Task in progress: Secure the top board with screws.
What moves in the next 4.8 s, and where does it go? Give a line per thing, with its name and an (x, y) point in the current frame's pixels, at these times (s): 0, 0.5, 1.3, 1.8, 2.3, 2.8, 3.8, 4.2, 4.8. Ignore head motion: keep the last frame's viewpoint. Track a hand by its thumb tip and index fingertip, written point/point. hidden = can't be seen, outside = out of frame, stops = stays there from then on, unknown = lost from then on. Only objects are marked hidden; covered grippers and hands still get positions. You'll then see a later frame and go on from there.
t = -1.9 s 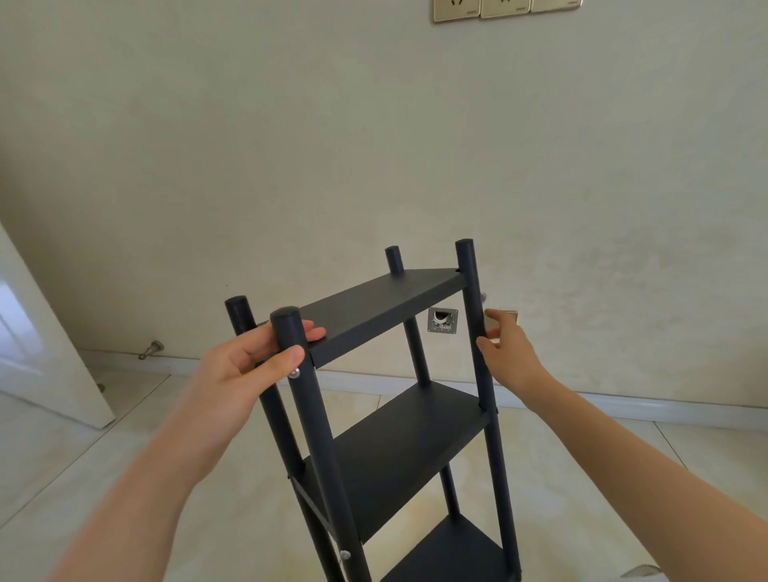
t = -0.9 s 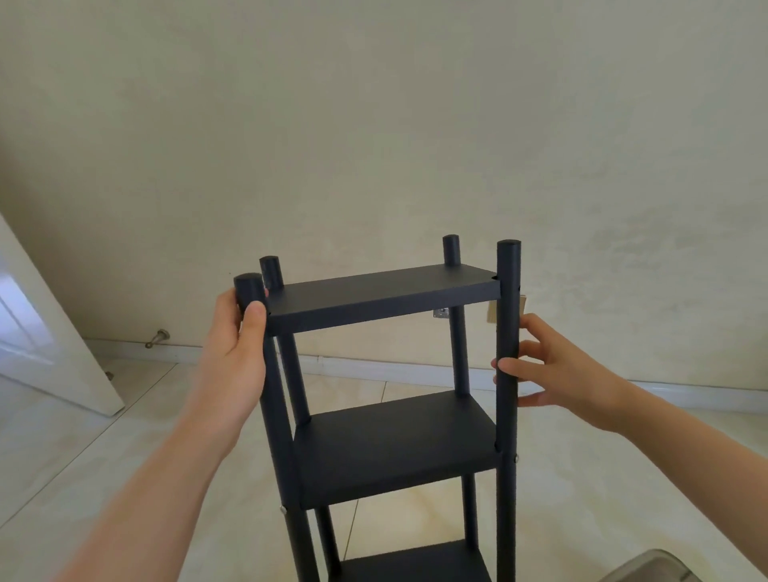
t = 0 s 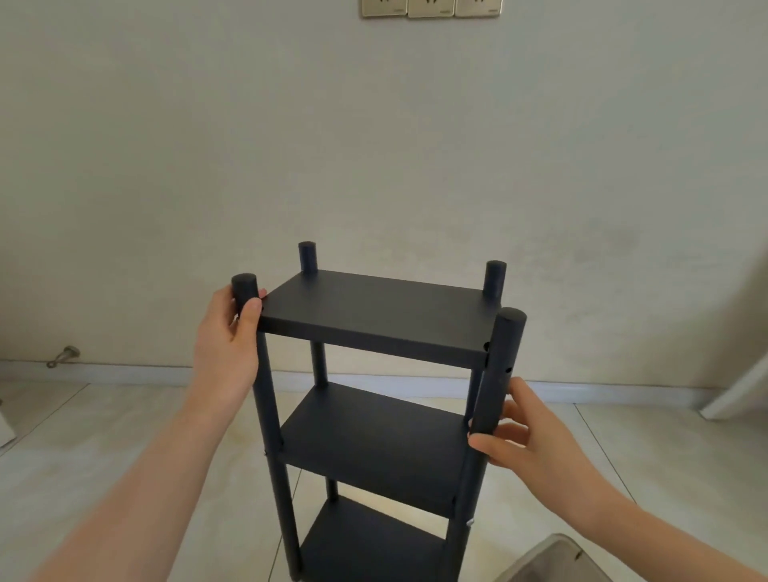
black three-tier shelf rack: (374, 434) (375, 448) (388, 456) (378, 458) (385, 458) (387, 466) (384, 467) (397, 466) (428, 454)
left hand: (250, 299)/(258, 285) (236, 308)/(252, 306) (451, 392)/(458, 416) (461, 371)/(467, 377) (460, 377)/(463, 389) (464, 378)/(467, 385) (464, 376)/(462, 382) (466, 380)/(469, 396) (465, 380)/(488, 406)
right hand: (467, 433)/(475, 392) (460, 449)/(468, 412) (500, 402)/(498, 387) (526, 360)/(499, 320) (522, 364)/(493, 331) (517, 474)/(509, 475) outside outside outside

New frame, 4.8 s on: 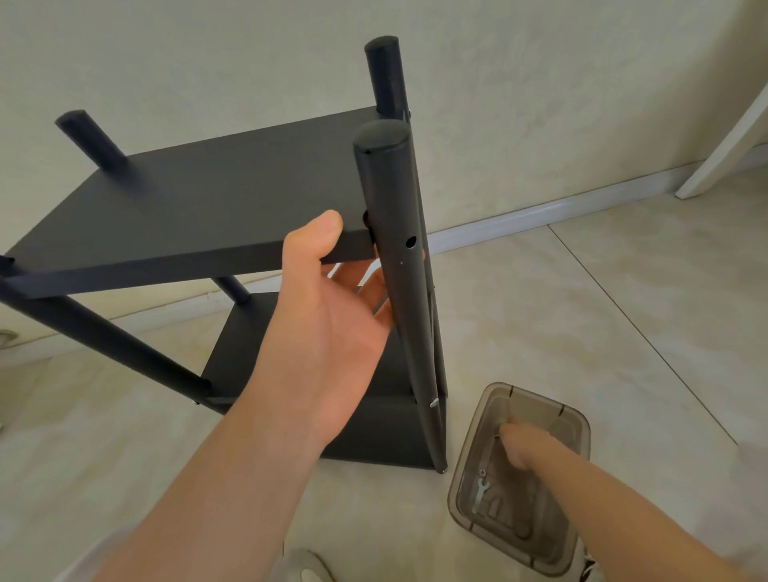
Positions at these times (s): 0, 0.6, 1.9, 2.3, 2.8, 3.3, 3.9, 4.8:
black three-tier shelf rack: (300, 336) (305, 331) (265, 363) (259, 365) (263, 361) (252, 367) (257, 367) (263, 362)
silver screw: hidden hidden (447, 401) (454, 259) hidden hidden hidden hidden
left hand: (339, 216)/(371, 242) (343, 218)/(379, 239) (344, 219)/(374, 228) (343, 217)/(373, 242) (335, 211)/(365, 231) (344, 220)/(369, 236) (355, 216)/(372, 242) (355, 216)/(365, 239)
right hand: (517, 444)/(505, 429) (520, 457)/(511, 447) (483, 370)/(455, 366) (491, 225)/(466, 235) (473, 265)/(457, 254) (445, 287)/(438, 267) (442, 286)/(433, 267) (422, 262)/(412, 242)

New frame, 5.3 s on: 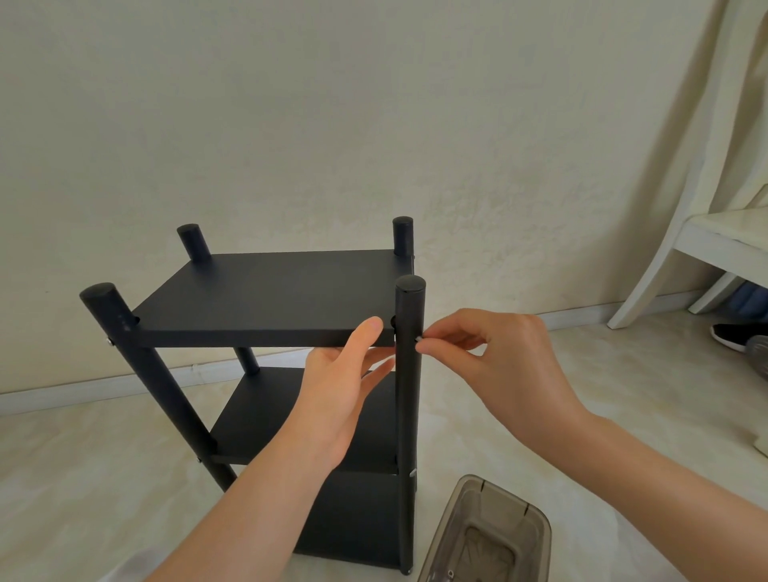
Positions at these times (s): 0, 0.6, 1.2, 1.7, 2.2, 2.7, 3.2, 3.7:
left hand: (378, 319)/(391, 333) (377, 320)/(382, 337) (375, 319)/(388, 338) (375, 318)/(383, 331) (377, 316)/(377, 325) (399, 325)/(368, 327) (424, 340)/(397, 304) (418, 341)/(393, 304)
right hand: (418, 342)/(416, 335) (412, 340)/(420, 339) (413, 336)/(420, 341) (419, 332)/(423, 326) (420, 331)/(394, 303) (423, 336)/(397, 305) (422, 337)/(400, 309) (416, 291)/(397, 321)

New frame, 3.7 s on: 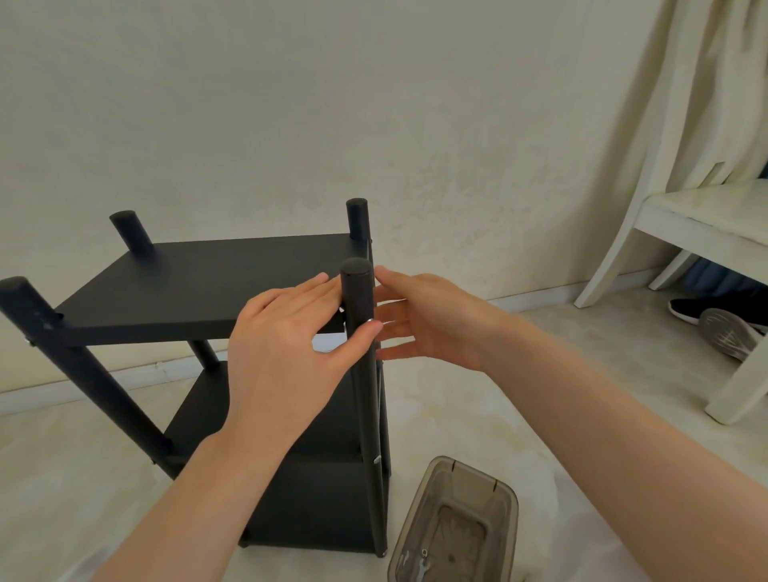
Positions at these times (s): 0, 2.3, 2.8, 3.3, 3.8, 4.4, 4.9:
black three-tier shelf rack: (264, 402) hidden hidden (301, 375) (281, 397) (269, 404) (271, 386)
small metal nut: hidden hidden hidden (469, 452) (390, 372) hidden hidden
right hand: (368, 274)/(352, 307) (429, 549)/(423, 546) (444, 533)/(444, 533) (472, 456)/(475, 466) (402, 366)/(394, 369) (374, 348)/(359, 357) (380, 325)/(364, 334)

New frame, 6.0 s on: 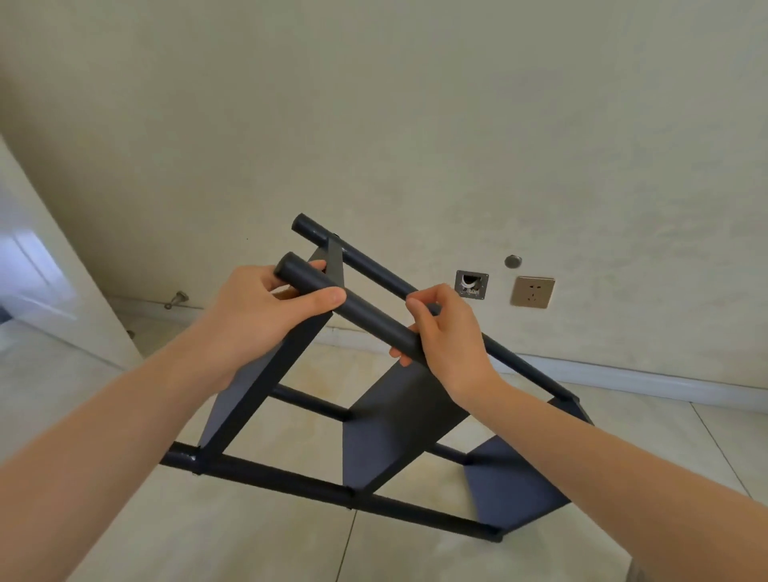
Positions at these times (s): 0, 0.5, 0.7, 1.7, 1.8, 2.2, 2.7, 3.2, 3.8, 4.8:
black three-tier shelf rack: (396, 420) (444, 460) (458, 473) (462, 485) (460, 485) (454, 487) (461, 485) (462, 485) (459, 491) (464, 493)
silver screw: hidden hidden hidden (338, 516) (338, 518) (337, 535) (339, 535) (343, 540) (341, 557) (338, 559)
small metal nut: hidden (398, 404) (406, 435) hidden hidden hidden hidden hidden hidden hidden
left hand: (340, 292)/(335, 272) (333, 439)/(306, 452) (344, 477)/(316, 486) (343, 516)/(320, 520) (344, 519)/(323, 520) (349, 539)/(325, 515) (342, 537)/(312, 511) (348, 539)/(315, 509) (348, 557)/(347, 480) (349, 555)/(348, 477)
right hand: (410, 300)/(408, 302) (395, 404)/(396, 404) (403, 437)/(404, 437) (391, 461)/(390, 466) (383, 448)/(382, 450) (352, 408)/(358, 417) (335, 395)/(339, 416) (335, 403)/(341, 427) (334, 405)/(336, 425) (350, 470)/(363, 474)

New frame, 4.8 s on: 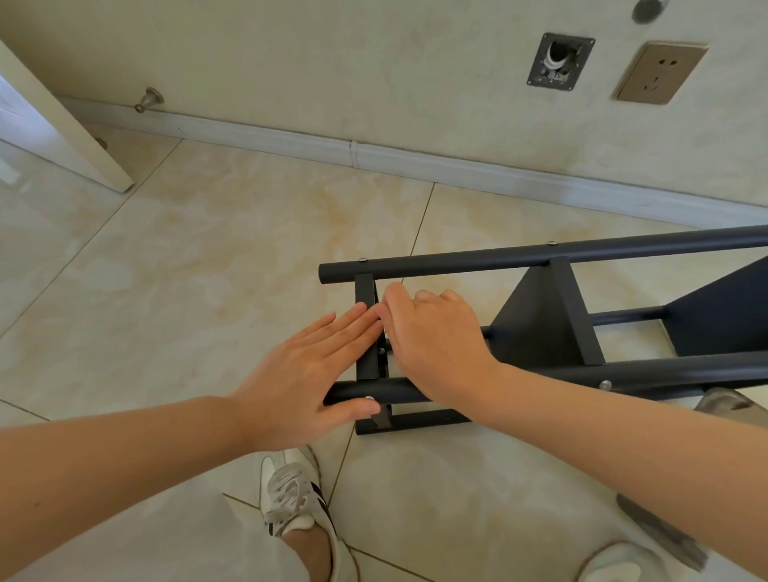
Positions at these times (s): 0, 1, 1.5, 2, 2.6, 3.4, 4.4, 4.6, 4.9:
right hand: (382, 304)/(398, 308) (372, 372)/(370, 378) (373, 372)/(371, 378) (371, 376)/(368, 381) (373, 374)/(359, 379) (375, 376)/(364, 378) (372, 374)/(365, 382) stops

